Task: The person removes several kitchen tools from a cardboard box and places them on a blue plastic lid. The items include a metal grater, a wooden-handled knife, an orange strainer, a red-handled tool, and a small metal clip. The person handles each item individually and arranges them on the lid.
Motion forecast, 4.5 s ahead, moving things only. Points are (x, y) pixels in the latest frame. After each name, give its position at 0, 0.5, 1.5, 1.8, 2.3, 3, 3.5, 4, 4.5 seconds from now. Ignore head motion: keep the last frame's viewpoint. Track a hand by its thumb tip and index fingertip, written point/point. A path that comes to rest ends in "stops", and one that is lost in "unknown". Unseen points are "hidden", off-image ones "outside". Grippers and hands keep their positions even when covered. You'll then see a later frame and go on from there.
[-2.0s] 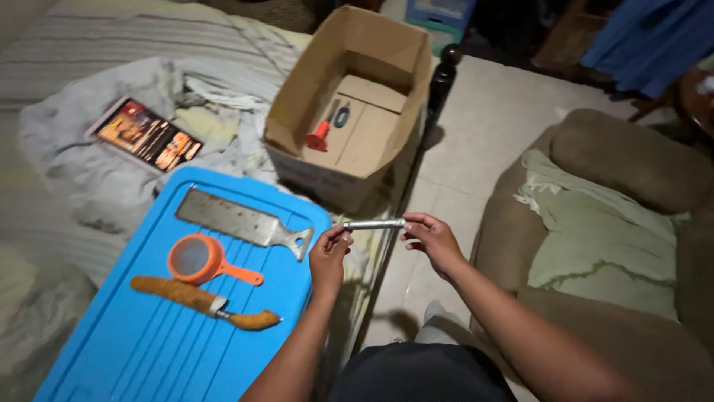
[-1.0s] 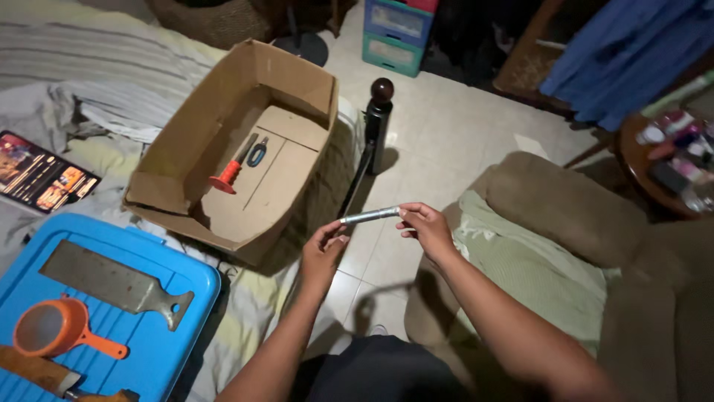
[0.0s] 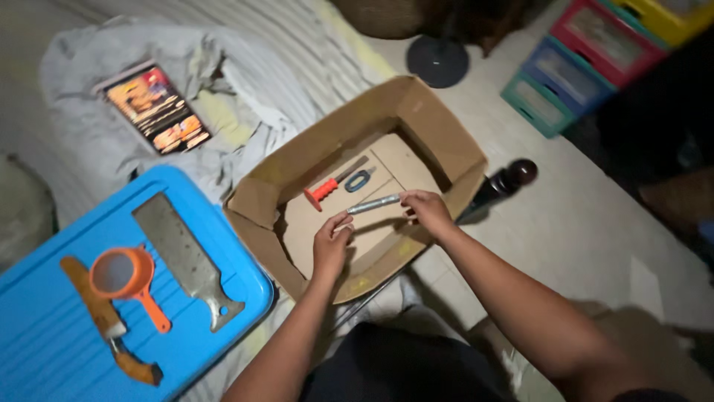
small silver metal tube: (374, 204) (350, 209) (338, 204) (340, 204) (351, 251) stops
left hand: (348, 227)/(347, 215) (346, 210)/(337, 212) (336, 211)/(317, 211) (334, 210)/(319, 204) (346, 203)/(336, 184) (316, 210)/(338, 193) (309, 242)/(315, 229) (264, 312)/(249, 289) outside
right hand: (407, 198)/(401, 200) (370, 186)/(369, 196) (353, 193)/(354, 195) (352, 187)/(348, 187) (347, 188)/(336, 179) (327, 246)/(321, 206) (388, 198)/(378, 193) (371, 197)/(358, 177) (258, 271)/(246, 289)

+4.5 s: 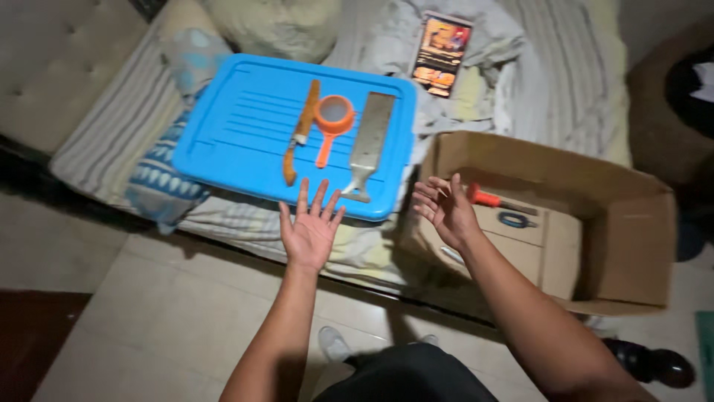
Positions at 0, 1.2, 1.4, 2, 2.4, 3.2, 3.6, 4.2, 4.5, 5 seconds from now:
wooden-handled knife in sheath: (302, 130) (302, 130) (302, 130) (308, 127) (314, 126) (303, 126) (318, 169) (361, 190) (347, 181) (320, 175)
left hand: (278, 202)/(306, 177) (242, 113)/(263, 110) (259, 112)/(273, 112) (271, 131)/(282, 132) (256, 126)/(269, 130) (274, 116)/(282, 123) (288, 155)/(300, 163) (297, 155)/(304, 147) (315, 164)/(327, 168) (286, 155)/(299, 162)
right hand: (459, 177)/(430, 181) (347, 98)/(335, 102) (334, 101)/(326, 103) (277, 147)/(293, 141) (277, 147)/(290, 138) (275, 128)/(281, 132) (323, 146)/(322, 146) (372, 189)/(368, 189) (357, 187)/(355, 183) (339, 188)/(343, 181)

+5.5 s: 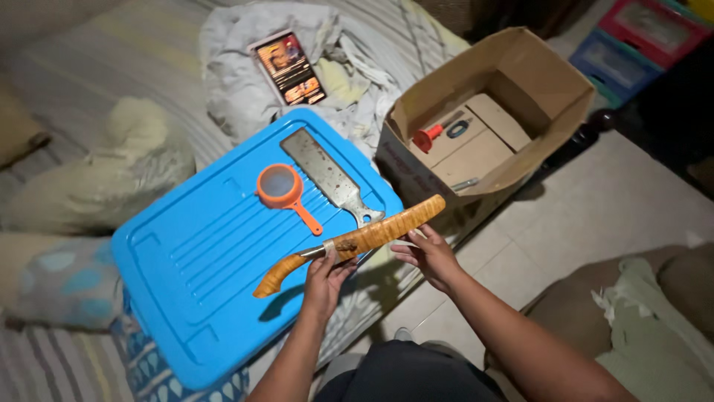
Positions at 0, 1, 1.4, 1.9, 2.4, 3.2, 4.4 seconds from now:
wooden-handled knife in sheath: (351, 243) (405, 264) (524, 260) (603, 287) (614, 282) (612, 175) (578, 110)
left hand: (331, 251)/(344, 247) (390, 265)/(398, 261) (471, 305)/(462, 265) (554, 315)/(548, 283) (562, 285)/(569, 306) (560, 197)/(561, 219) (548, 125)/(543, 127)
right hand: (412, 232)/(404, 222) (413, 288)/(416, 260) (506, 279)/(491, 257) (593, 294)/(571, 282) (639, 288)/(624, 280) (606, 168)/(615, 166) (614, 120)/(609, 86)

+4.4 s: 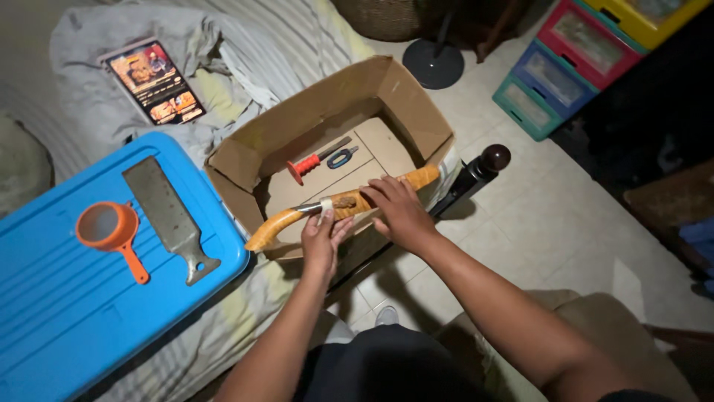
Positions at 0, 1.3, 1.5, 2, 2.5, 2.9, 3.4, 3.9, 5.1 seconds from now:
wooden-handled knife in sheath: (346, 204) (349, 176) (348, 180) (345, 178) (336, 181) stops
left hand: (327, 211)/(333, 207) (311, 196)/(291, 193) (313, 197)/(298, 196) (315, 197)/(298, 193) (360, 146)/(357, 129) (365, 135)/(349, 116) (317, 138)/(336, 121) (227, 228)/(264, 194) (85, 298)/(110, 275)
right hand: (375, 224)/(363, 188) (353, 167)/(339, 154) (353, 168)/(339, 158) (351, 165)/(336, 155) (350, 151)/(338, 152) (387, 81)/(352, 97) (358, 162)/(322, 140) (282, 215)/(262, 186) (47, 336)/(56, 295)

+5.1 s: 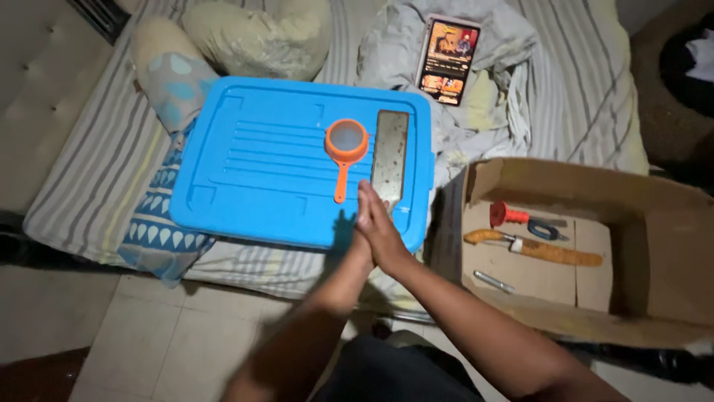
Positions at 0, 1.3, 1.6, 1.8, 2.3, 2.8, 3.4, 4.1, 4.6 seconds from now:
orange plastic strainer: (346, 150) (346, 157) (347, 158) (348, 153) (370, 169) (423, 218) (443, 251) (429, 261) (417, 256)
left hand: (360, 197)/(367, 189) (327, 191)/(330, 194) (317, 184)/(326, 185) (319, 181)/(328, 177) (343, 196)/(351, 192) (391, 250)/(396, 246) (412, 305)/(424, 293) (397, 273)/(399, 256) (388, 238)/(396, 232)
right hand: (360, 218)/(367, 187) (337, 193)/(339, 189) (333, 188)/(333, 187) (327, 184)/(328, 182) (340, 203)/(343, 199) (390, 247)/(397, 240) (435, 295)/(420, 278) (416, 305)/(405, 295) (410, 306)/(426, 290)

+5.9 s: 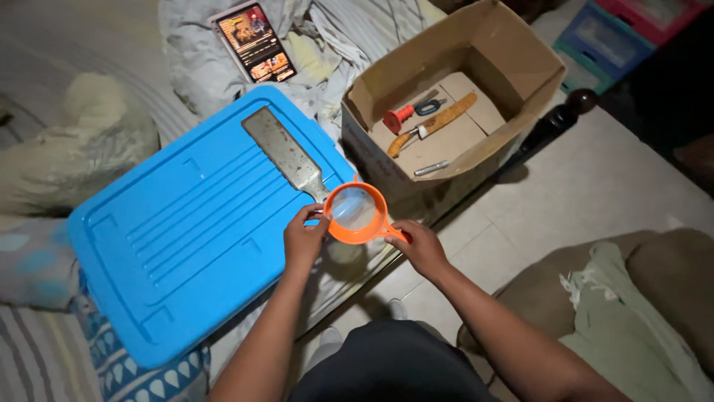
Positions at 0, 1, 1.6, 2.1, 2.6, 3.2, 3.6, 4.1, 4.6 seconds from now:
orange plastic strainer: (360, 216) (416, 238) (525, 170) (498, 124) (464, 97) (467, 104) (468, 111) (471, 115) (509, 71)
left hand: (328, 216)/(324, 208) (381, 215)/(389, 210) (474, 162)/(469, 156) (449, 134)/(442, 129) (429, 113)/(421, 107) (457, 111)/(440, 112) (456, 120)/(439, 128) (465, 121)/(446, 128) (504, 62)/(478, 52)
right hand: (387, 239)/(393, 229) (444, 267)/(448, 253) (600, 188)/(594, 181) (560, 120)/(557, 111) (517, 88)/(518, 77) (496, 93)/(496, 86) (493, 98)/(495, 100) (496, 105)/(496, 105) (482, 59)/(471, 75)

